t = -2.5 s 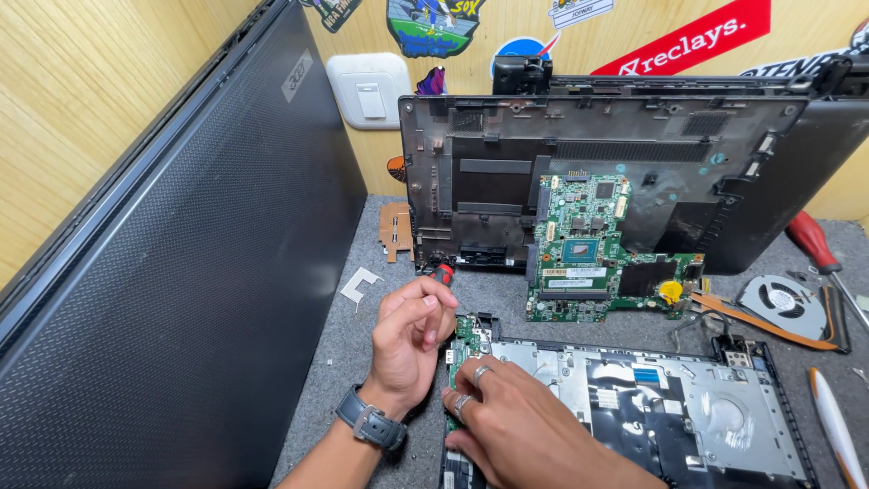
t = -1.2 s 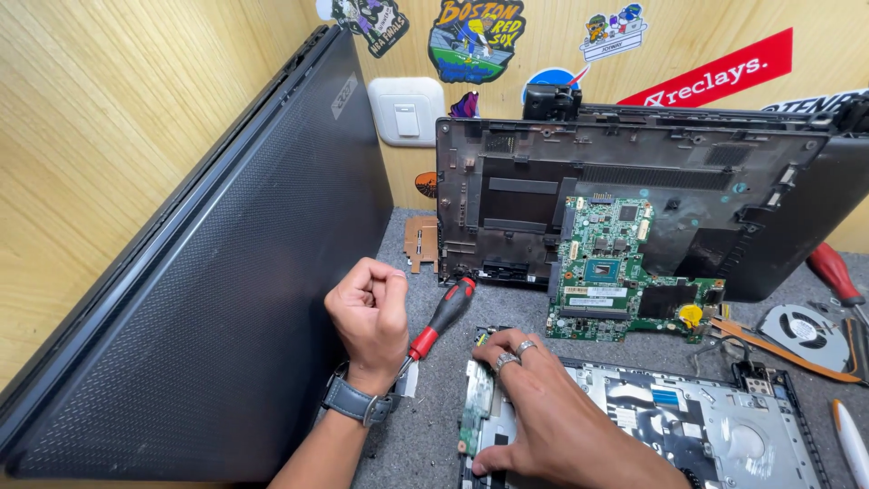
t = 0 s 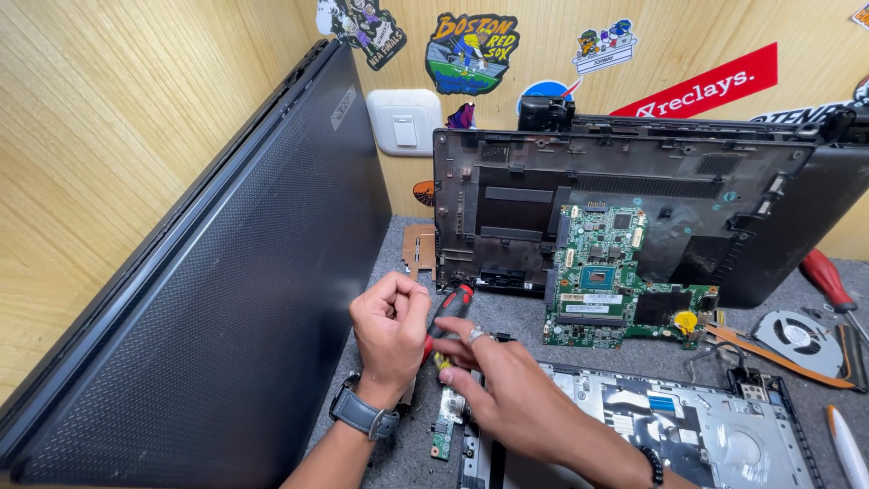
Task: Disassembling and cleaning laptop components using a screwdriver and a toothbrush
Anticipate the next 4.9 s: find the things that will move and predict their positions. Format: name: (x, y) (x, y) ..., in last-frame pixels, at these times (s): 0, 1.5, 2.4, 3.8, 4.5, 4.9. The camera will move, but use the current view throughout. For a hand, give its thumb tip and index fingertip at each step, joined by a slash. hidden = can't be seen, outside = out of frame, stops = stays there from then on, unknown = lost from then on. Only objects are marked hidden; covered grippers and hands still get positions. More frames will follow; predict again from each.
small narrow green circuit board: (447, 412) (470, 407) (470, 408) (470, 407) (473, 408) (468, 394)
right hand: (444, 373)/(432, 322) (455, 461)/(486, 367) (480, 468)/(479, 366) (472, 452)/(480, 361) (473, 426)/(466, 372) (477, 391)/(475, 370)

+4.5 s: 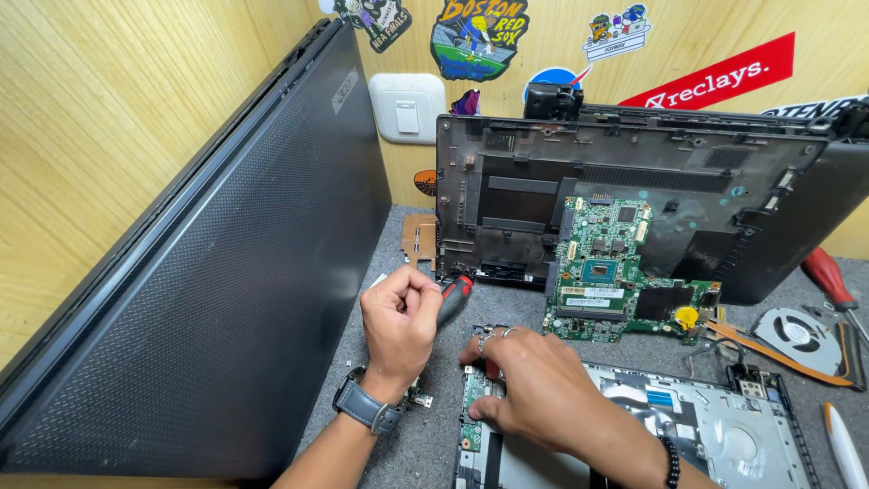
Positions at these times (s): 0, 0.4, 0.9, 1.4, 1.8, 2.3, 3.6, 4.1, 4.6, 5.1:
red and black screwdriver: (449, 304) (449, 304) (449, 304) (449, 304) (449, 304) (449, 304) (428, 267) (455, 296) (468, 321) (477, 327)
left hand: (431, 289)/(433, 309) (431, 290)/(434, 308) (404, 274)/(408, 292) (412, 277)/(415, 297) (422, 283)/(424, 306) (425, 285)/(427, 306) (396, 271)/(428, 244) (422, 340)/(463, 292) (441, 365)/(476, 332) (444, 372)/(483, 344)
right hand: (470, 416)/(463, 363) (475, 381)/(473, 360) (420, 409)/(435, 419) (439, 415)/(444, 413) (455, 440)/(484, 443) (449, 439)/(476, 446) (457, 427)/(442, 387) (462, 414)/(464, 416) (460, 431)/(463, 429) (456, 435)/(480, 436)

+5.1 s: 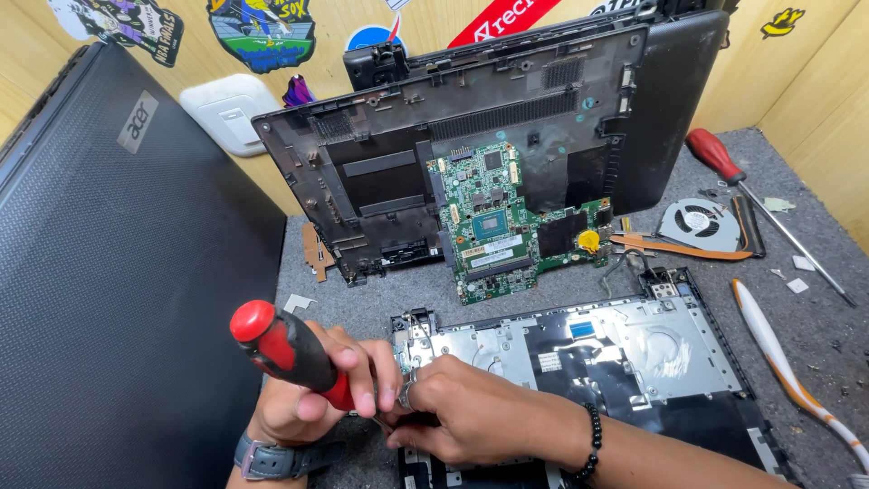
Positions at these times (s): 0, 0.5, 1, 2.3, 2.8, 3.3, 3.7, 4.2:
red and black screwdriver: (304, 361) (309, 371) (310, 402) (297, 415) (301, 432) (301, 427) (300, 432) (291, 440)
left hand: (311, 409)/(354, 360) (324, 433)/(379, 383) (338, 454)/(380, 412) (330, 471)/(360, 418) (327, 470)/(355, 416) (327, 471)/(352, 411) (325, 470)/(348, 421) (318, 430)/(341, 423)
right hand: (386, 446)/(417, 434) (385, 448)/(426, 426) (386, 441)/(416, 437) (386, 461)/(391, 437) (385, 461)/(378, 439) (376, 461)/(398, 436) (386, 462)/(370, 436) (382, 449)/(413, 439)

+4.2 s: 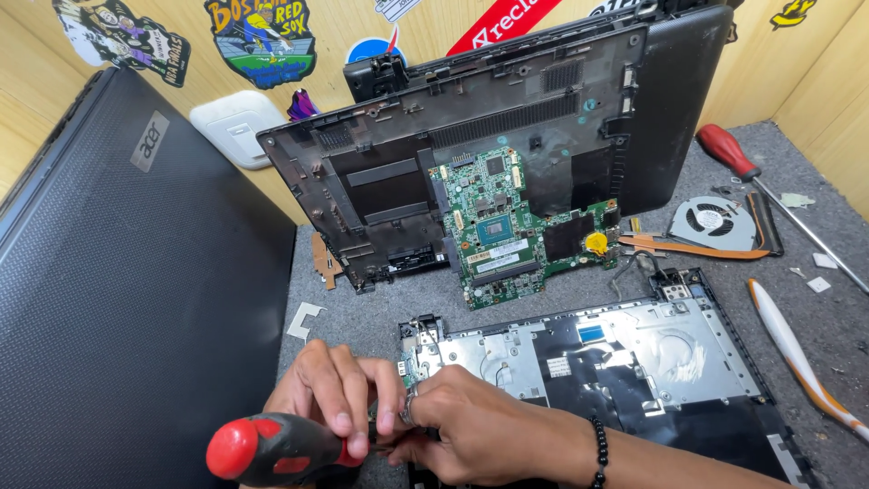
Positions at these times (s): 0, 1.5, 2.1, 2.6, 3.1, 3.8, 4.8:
red and black screwdriver: (293, 450) (255, 274) (265, 274) (392, 335) (392, 333) (396, 331) (351, 289)
left hand: (321, 439)/(343, 432) (278, 289)/(288, 259) (291, 289)/(299, 259) (405, 372)/(379, 376) (408, 372)/(392, 372) (402, 373)/(379, 370) (383, 319)/(375, 326)
right hand: (388, 456)/(419, 446) (372, 465)/(368, 448) (418, 368)/(423, 365) (446, 351)/(433, 352) (442, 364)/(422, 363) (426, 370)/(424, 368) (399, 380)/(391, 381)

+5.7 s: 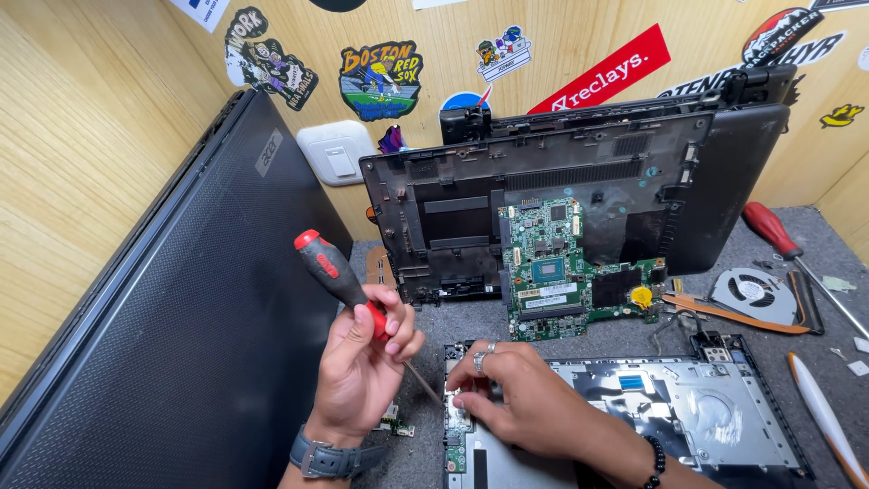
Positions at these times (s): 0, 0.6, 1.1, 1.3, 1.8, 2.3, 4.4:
red and black screwdriver: (346, 285) (332, 286) (414, 307) (413, 308) (363, 292) (334, 288) (320, 291)
left hand: (367, 305)/(393, 303) (355, 301)/(377, 293) (428, 341)/(439, 356) (427, 341)/(439, 355) (382, 325)/(399, 345) (355, 309)/(371, 333) (340, 311)/(361, 335)
right hand: (451, 399)/(450, 394) (455, 397)/(458, 401) (445, 418)/(453, 417) (445, 413)/(452, 412) (443, 437)/(440, 429) (433, 435)/(442, 430) (434, 422)/(426, 434)

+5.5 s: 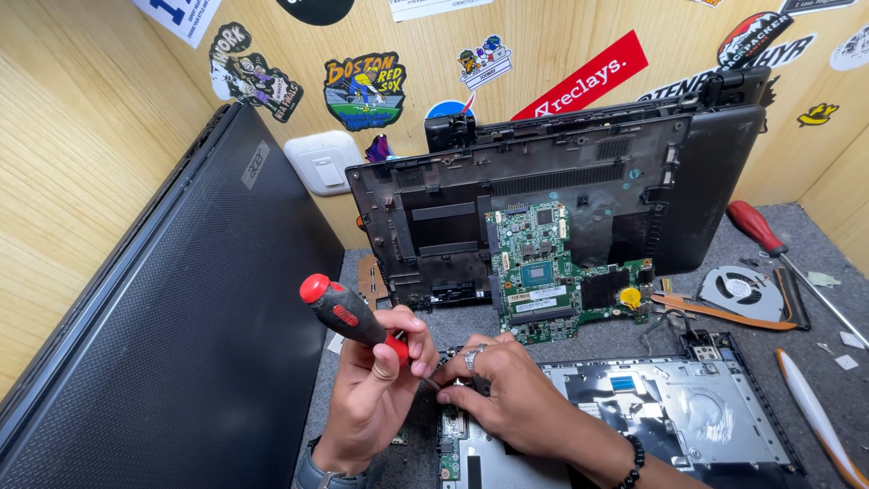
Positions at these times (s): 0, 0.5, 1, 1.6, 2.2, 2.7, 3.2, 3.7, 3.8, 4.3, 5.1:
red and black screwdriver: (361, 322) (368, 324) (377, 327) (413, 320) (402, 322) (417, 323) (407, 318) (274, 275) (276, 272) (343, 301) (329, 323)
left hand: (390, 348)/(421, 328) (397, 352)/(427, 335) (401, 353)/(440, 329) (434, 359)/(452, 328) (431, 364)/(456, 334) (438, 361)/(462, 335) (424, 353)/(455, 330) (301, 302)/(308, 281) (302, 302)/(308, 283) (369, 315)/(355, 304) (358, 335)/(348, 319)
right hand: (436, 397)/(433, 391) (437, 396)/(435, 391) (439, 399)/(445, 392) (438, 396)/(455, 386) (436, 403)/(464, 390) (443, 392)/(451, 382) (439, 383)/(456, 383) (413, 484)/(411, 476) outside/(409, 482) (789, 357)/(787, 368) outside/(857, 426)

